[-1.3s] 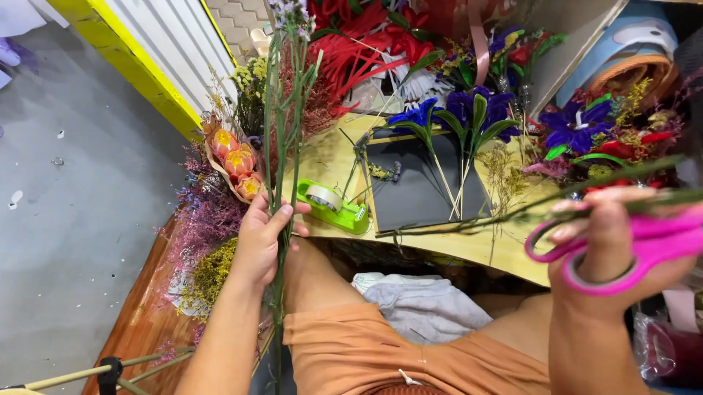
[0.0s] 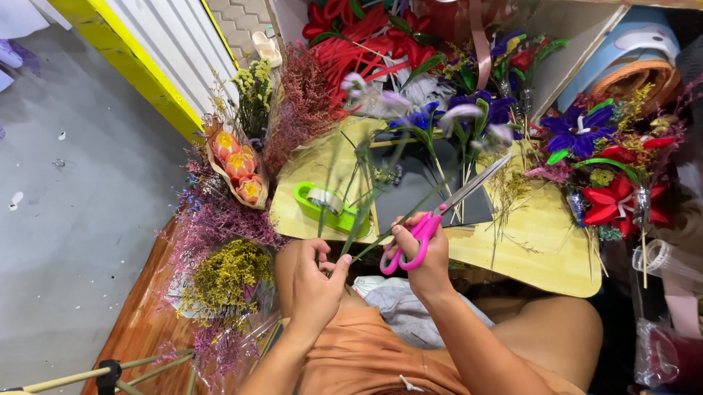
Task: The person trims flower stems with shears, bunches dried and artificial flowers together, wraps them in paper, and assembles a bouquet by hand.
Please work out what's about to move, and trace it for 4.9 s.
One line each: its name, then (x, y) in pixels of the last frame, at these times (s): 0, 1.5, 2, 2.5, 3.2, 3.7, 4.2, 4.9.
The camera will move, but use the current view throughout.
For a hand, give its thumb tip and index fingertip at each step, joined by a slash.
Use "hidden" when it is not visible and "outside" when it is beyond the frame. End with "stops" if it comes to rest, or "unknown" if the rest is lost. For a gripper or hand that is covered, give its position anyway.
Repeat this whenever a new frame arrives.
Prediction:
pink-handled scissors: (431, 223) (388, 253) (383, 248) (428, 208) (432, 133) (490, 237) (374, 254) (383, 241)
branching purple statice stem: (349, 225) (323, 192) (310, 190) (315, 206) (339, 238) (301, 229) (317, 211) (315, 201)
left hand: (344, 256)/(327, 251) (332, 234)/(312, 239) (319, 228)/(299, 231) (326, 242)/(305, 246) (337, 290)/(317, 296) (308, 273)/(289, 279) (324, 249)/(305, 253) (323, 238)/(306, 240)
right hand: (395, 227)/(411, 221) (384, 263)/(379, 277) (379, 255)/(380, 270) (404, 214)/(420, 218) (426, 168)/(446, 161) (466, 247)/(470, 245) (370, 266)/(367, 278) (366, 245)/(375, 256)

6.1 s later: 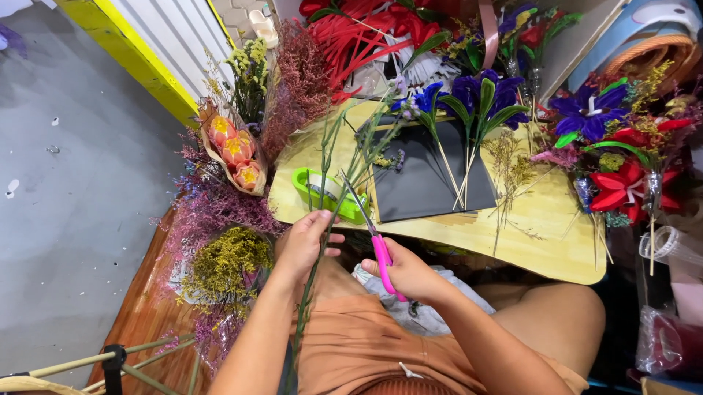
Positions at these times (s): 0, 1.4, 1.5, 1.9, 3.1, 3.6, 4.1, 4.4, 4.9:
pink-handled scissors: (377, 239) (374, 236) (369, 231) (388, 235) (480, 262) (462, 259) (430, 242) (440, 254) (360, 189)
branching purple statice stem: (323, 225) (308, 226) (309, 223) (302, 227) (295, 235) (362, 247) hidden hidden hidden
left hand: (327, 211)/(337, 216) (326, 210)/(328, 196) (324, 210)/(325, 196) (320, 214)/(317, 197) (315, 226)/(298, 230) (403, 252)/(392, 253) (370, 230)/(378, 233) (250, 100)/(257, 93) (255, 130)/(263, 135)
right hand: (356, 254)/(375, 257) (360, 251)/(373, 254) (355, 246)/(370, 255) (374, 247)/(381, 257) (454, 270)/(465, 272) (439, 273)/(451, 272) (412, 261)/(425, 255) (418, 275)/(429, 269) (338, 212)/(351, 202)

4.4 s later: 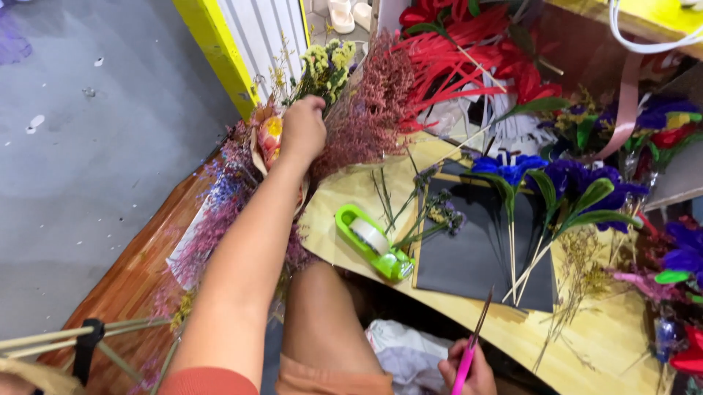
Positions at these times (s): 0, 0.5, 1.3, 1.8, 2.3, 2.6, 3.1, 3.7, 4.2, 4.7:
pink-handled scissors: (471, 346) (413, 261) (349, 154) (346, 173) (348, 182) (351, 185) (348, 188) (346, 185) (385, 182) (575, 370)
long purple statice stem: hidden hidden hidden hidden hidden hidden (349, 110) (332, 42) outside (295, 166)
rust-pink dried flowers in cellophane: (368, 108) (368, 108) (377, 125) (377, 134) (380, 143) (391, 140) (391, 146) (384, 142) (372, 116) (372, 116)
left hand: (315, 110)/(325, 103) (306, 134)/(312, 140) (285, 130)/(286, 137) (280, 137)/(279, 143) (276, 134)/(277, 141) (332, 137)/(329, 143) (347, 129)/(340, 124) (343, 22)/(346, 21) outside unknown
right hand: (439, 361)/(452, 356) (381, 280)/(397, 272) (339, 183)/(358, 176) (358, 186)/(360, 165) (361, 189)/(363, 180) (361, 189)/(363, 182) (359, 192)/(363, 182) (352, 201)/(359, 176) (386, 206)/(385, 193) (544, 356)/(561, 365)

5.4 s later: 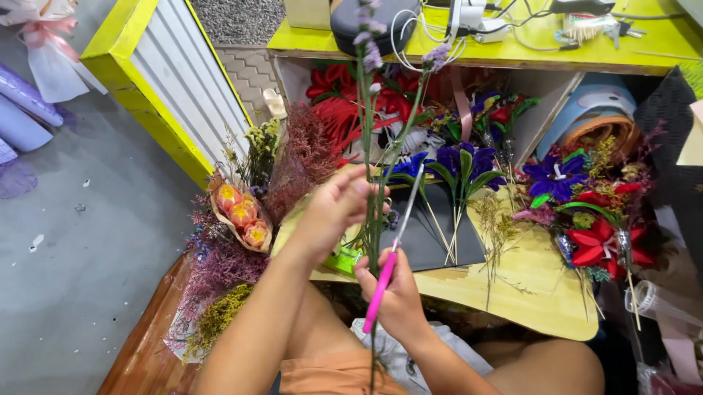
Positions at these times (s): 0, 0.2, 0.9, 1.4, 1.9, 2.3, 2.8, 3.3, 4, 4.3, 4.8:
pink-handled scissors: (391, 258) (375, 251) (364, 275) (370, 260) (376, 256) (376, 279) (373, 274) (377, 275) (373, 272) (380, 260) (376, 257)
long purple statice stem: (373, 197) (346, 193) (326, 219) (332, 228) (334, 238) stops
left hand: (365, 183)/(368, 169) (362, 179)/(366, 169) (333, 225)/(337, 234) (337, 233)/(343, 240) (330, 222)/(340, 228) (341, 234)/(339, 229) (337, 230)/(341, 228) (336, 236)/(338, 228) (337, 232)/(340, 228) (330, 222)/(337, 223) (332, 232)/(333, 228)
right hand: (359, 272)/(380, 267) (344, 272)/(358, 265) (353, 291)/(359, 299) (362, 273)/(365, 286) (361, 265)/(371, 277) (363, 295)/(372, 299) (360, 290)/(372, 300) (364, 292)/(376, 302) (356, 286)/(371, 294) (366, 268)/(377, 281) (379, 254)/(372, 273)

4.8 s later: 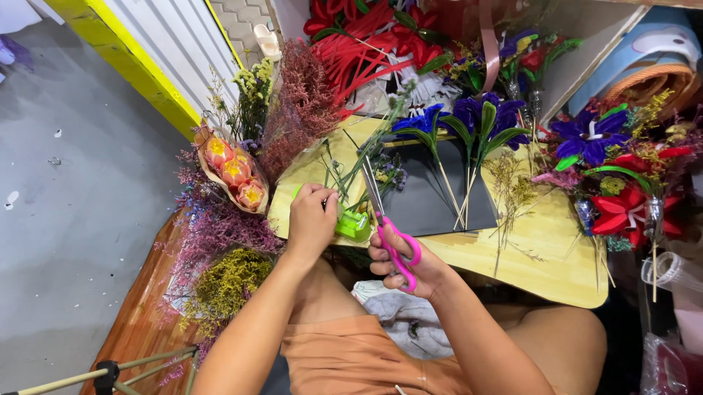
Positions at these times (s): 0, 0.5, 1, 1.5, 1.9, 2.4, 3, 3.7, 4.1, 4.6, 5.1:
pink-handled scissors: (386, 228) (373, 232) (374, 231) (377, 244) (444, 273) (451, 279) (433, 236) (445, 216) stops
long purple statice stem: (332, 197) (328, 202) (321, 204) (303, 213) (256, 209) (389, 264) hidden hidden hidden hidden hidden
left hand: (334, 196)/(335, 191) (333, 204)/(333, 203) (326, 204)/(325, 204) (314, 207)/(314, 203) (218, 199)/(224, 153) (356, 241)/(368, 232) (391, 269)/(387, 264) (314, 300)/(319, 297) (208, 316)/(210, 312) (202, 316)/(201, 310) (283, 325)/(284, 318)
right hand: (387, 222)/(378, 241) (375, 224)/(368, 242) (356, 234)/(368, 248) (360, 252)/(373, 262) (422, 288)/(439, 288) (429, 298)/(449, 296) (427, 259)/(441, 245) (366, 271)/(370, 255) (244, 295)/(235, 270) (267, 290)/(260, 285) (257, 266)/(255, 258)

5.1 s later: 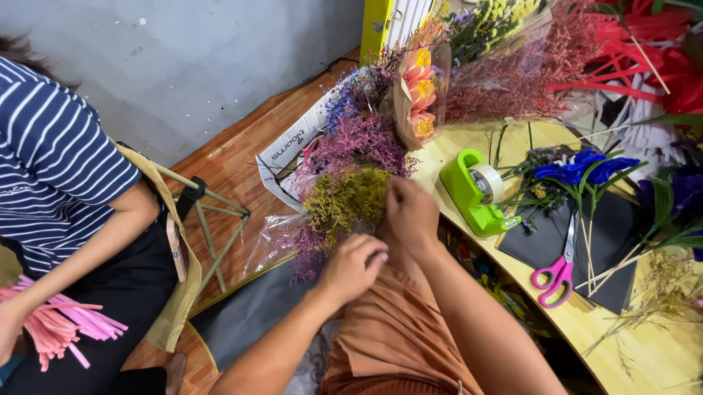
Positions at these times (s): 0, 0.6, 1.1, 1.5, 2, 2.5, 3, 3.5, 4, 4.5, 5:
paper-wrapped orange flower bouquet: (422, 94) (422, 94) (422, 94) (422, 94) (422, 94) (422, 94) (422, 94) (430, 95) (434, 118) (433, 130) (431, 134)
left hand: (382, 256)/(387, 251) (380, 260)/(384, 255) (368, 229)/(373, 223) (374, 209)/(369, 198) (338, 179)/(334, 167) (416, 197)/(409, 162) (402, 146)/(377, 115) (442, 117)/(442, 74) (419, 147)/(413, 131) (373, 87)/(366, 87) (358, 64)/(360, 69)
right hand: (386, 189)/(387, 181) (386, 203)/(385, 195) (391, 217)/(387, 207) (385, 211)/(392, 208) (369, 216)/(368, 207) (379, 227)/(379, 221) (376, 220)/(374, 213) (432, 137)/(429, 126) (407, 113)/(408, 108) (405, 121)/(405, 112) (406, 126)/(405, 119)

